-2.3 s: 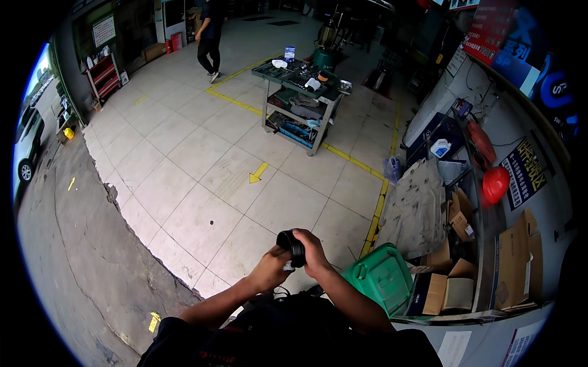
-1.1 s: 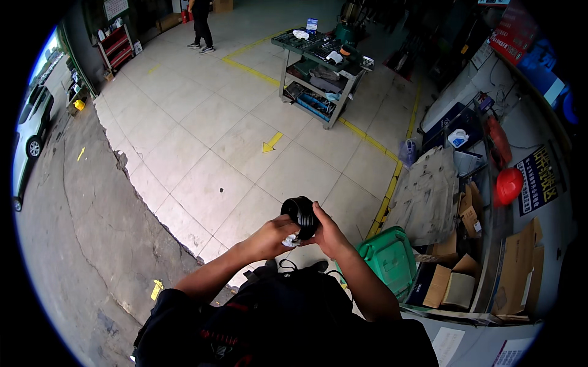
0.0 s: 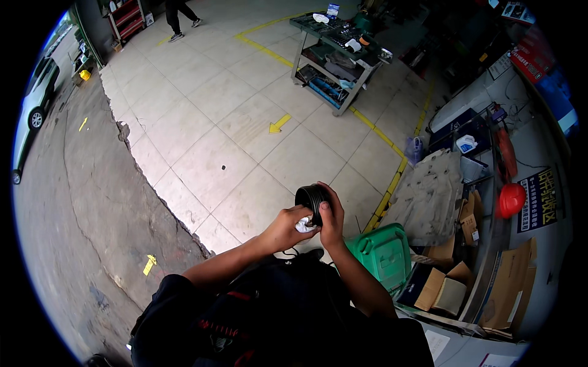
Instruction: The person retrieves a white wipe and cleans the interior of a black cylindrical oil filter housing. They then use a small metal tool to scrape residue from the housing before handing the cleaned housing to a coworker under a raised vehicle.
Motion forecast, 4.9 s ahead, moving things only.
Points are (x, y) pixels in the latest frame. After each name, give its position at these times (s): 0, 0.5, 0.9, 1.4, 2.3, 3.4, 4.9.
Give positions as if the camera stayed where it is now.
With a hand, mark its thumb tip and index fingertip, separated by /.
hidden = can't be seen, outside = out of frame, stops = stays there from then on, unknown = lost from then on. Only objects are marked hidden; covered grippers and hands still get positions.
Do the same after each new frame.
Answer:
black cylindrical oil filter housing: (312, 203) (307, 205) (275, 204) (245, 223) (166, 346) outside hidden
crumpled white wipe: (304, 224) (297, 226) (278, 228) (256, 244) (198, 353) outside hidden
left hand: (315, 234)/(314, 220) (308, 233)/(309, 220) (285, 230)/(281, 221) (262, 244)/(256, 237) (188, 357)/(182, 352) outside unknown
right hand: (322, 205)/(319, 185) (314, 198)/(310, 186) (285, 190)/(273, 189) (240, 205)/(230, 209) (153, 342)/(150, 341) outside unknown

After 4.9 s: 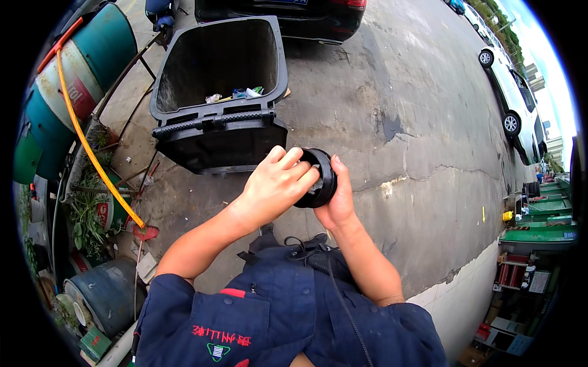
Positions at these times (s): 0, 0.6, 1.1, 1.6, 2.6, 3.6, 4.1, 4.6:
black cylindrical oil filter housing: (315, 178) (320, 188) (321, 191) (313, 192) (303, 186) (267, 143) (267, 156) (347, 187)
crumpled white wipe: (314, 180) (322, 192) (321, 200) (311, 201) (299, 192) (224, 195) (202, 168) (218, 83)
left hand: (293, 185)/(309, 171) (305, 199)/(318, 192) (313, 199)/(322, 194) (302, 198)/(310, 195) (287, 187)/(297, 180) (223, 197)/(215, 183) (196, 171)/(190, 152) (216, 78)/(216, 61)
right hand: (338, 157)/(308, 153) (340, 165)/(313, 162) (336, 169)/(314, 168) (325, 167)/(309, 176) (318, 163)/(302, 167) (307, 105)/(275, 114) (306, 116)/(278, 130) (383, 171)/(344, 156)

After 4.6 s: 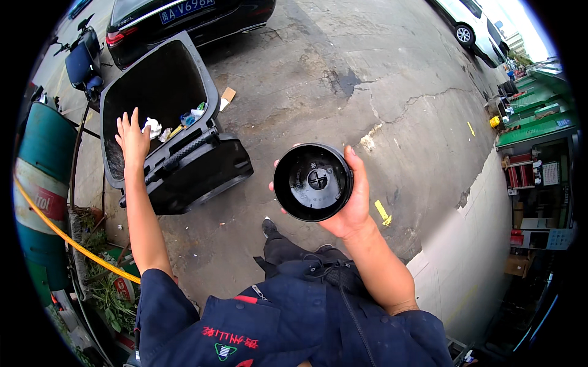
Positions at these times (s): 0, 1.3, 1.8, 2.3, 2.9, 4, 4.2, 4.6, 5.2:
black cylindrical oil filter housing: (313, 182) (473, 332) (477, 342) (462, 359) (460, 360) (475, 345) (476, 344) (479, 341) (483, 342)
small black-handled metal pick: hidden hidden hidden hidden hidden hidden hidden (460, 356) (475, 357)
left hand: (148, 125)/(141, 108) (471, 334)/(474, 328) (477, 342)/(477, 334) (467, 321)/(462, 318) (462, 347)/(461, 345) (477, 345)/(477, 341) (478, 343)/(478, 340) (482, 340)/(480, 338) (484, 343)/(483, 339)
right hand: (345, 149)/(297, 150) (474, 342)/(472, 328) (479, 344)/(479, 343) (463, 361)/(462, 359) (461, 363)/(458, 361) (461, 349)/(460, 349) (460, 352)/(459, 352) (460, 355)/(460, 356) (474, 358)/(476, 354)

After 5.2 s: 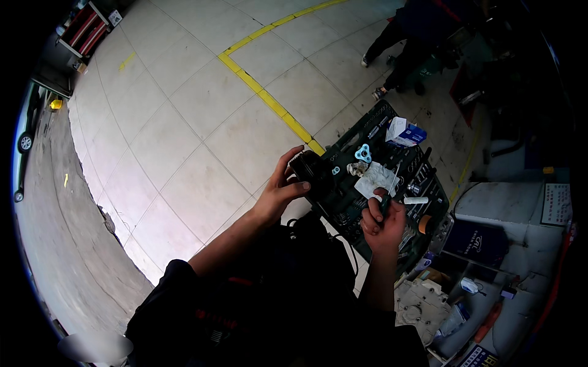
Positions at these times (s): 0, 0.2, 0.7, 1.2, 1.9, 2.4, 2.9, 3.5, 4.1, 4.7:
black cylindrical oil filter housing: (311, 172) (310, 172) (290, 162) (288, 156) (276, 151) (273, 153) (270, 155) (272, 155) (284, 159) (296, 169)
small black-handled metal pick: (384, 204) (353, 209) (319, 188) (318, 183) (306, 161) (307, 177) (304, 182) (300, 176) (309, 175) (314, 173)
left hand: (305, 188)/(301, 149) (309, 195)/(297, 147) (302, 189)/(275, 139) (299, 185)/(271, 135) (295, 164)/(257, 137) (290, 170)/(252, 143) (289, 174)/(250, 144) (292, 173)/(250, 143) (300, 175)/(263, 143) (311, 188)/(286, 148)
right hand: (393, 198)/(377, 190) (348, 215)/(342, 196) (327, 209)/(320, 186) (327, 202)/(319, 180) (316, 185)/(305, 161) (309, 184)/(300, 170) (308, 185)/(297, 172) (300, 187)/(297, 174) (307, 181)/(313, 177) (315, 178)/(323, 176)

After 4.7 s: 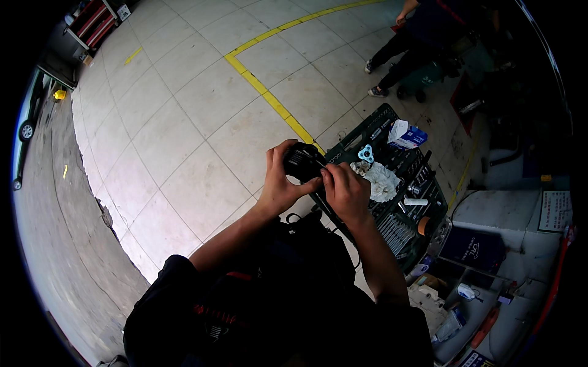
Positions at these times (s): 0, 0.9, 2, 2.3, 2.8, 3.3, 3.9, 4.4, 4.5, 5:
black cylindrical oil filter housing: (303, 162) (301, 174) (286, 184) (287, 189) (289, 183) (290, 181) (267, 206) (240, 274) (249, 290) (264, 352)
small black-handled metal pick: (321, 166) (311, 162) (307, 173) (308, 176) (311, 172) (320, 174) (298, 191) (279, 237) (275, 255) (266, 319)
left hand: (317, 182)/(294, 142) (299, 195)/(300, 143) (288, 181)/(294, 157) (276, 182)/(297, 167) (281, 174)/(298, 164) (285, 181)/(303, 162) (264, 222)/(277, 182) (242, 298)/(232, 247) (254, 313)/(239, 265) outside/(244, 336)
right hand: (322, 172)/(329, 169) (314, 168)/(322, 172) (304, 172)/(302, 163) (303, 175)/(301, 168) (307, 172)/(304, 165) (311, 176)/(310, 171) (292, 204)/(295, 191) (285, 240)/(277, 235) (291, 253)/(276, 254) (277, 308)/(263, 322)

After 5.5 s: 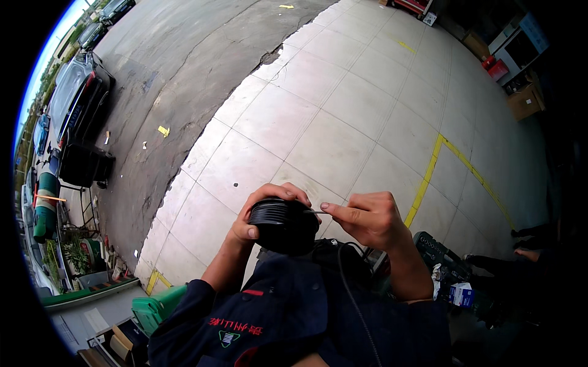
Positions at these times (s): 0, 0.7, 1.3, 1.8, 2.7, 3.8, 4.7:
black cylindrical oil filter housing: (283, 225) (210, 195) (224, 190) (236, 187) (235, 186) (194, 168) (116, 133)
small black-handled metal pick: (322, 213) (247, 182) (260, 173) (264, 173) (255, 184) (208, 153) (124, 124)
black rubber O-ring: hidden hidden hidden (239, 177) (239, 182) (199, 160) (116, 133)
left hand: (250, 235)/(290, 194) (190, 203)/(225, 176) (203, 196)/(237, 172) (214, 192)/(247, 168) (224, 189)/(248, 165) (191, 166)/(194, 150) (109, 134)/(111, 135)
right hand: (335, 216)/(323, 207) (265, 181)/(246, 179) (270, 172)/(257, 172) (264, 182)/(266, 177) (256, 193)/(272, 179) (208, 158)/(214, 145) (121, 127)/(130, 125)

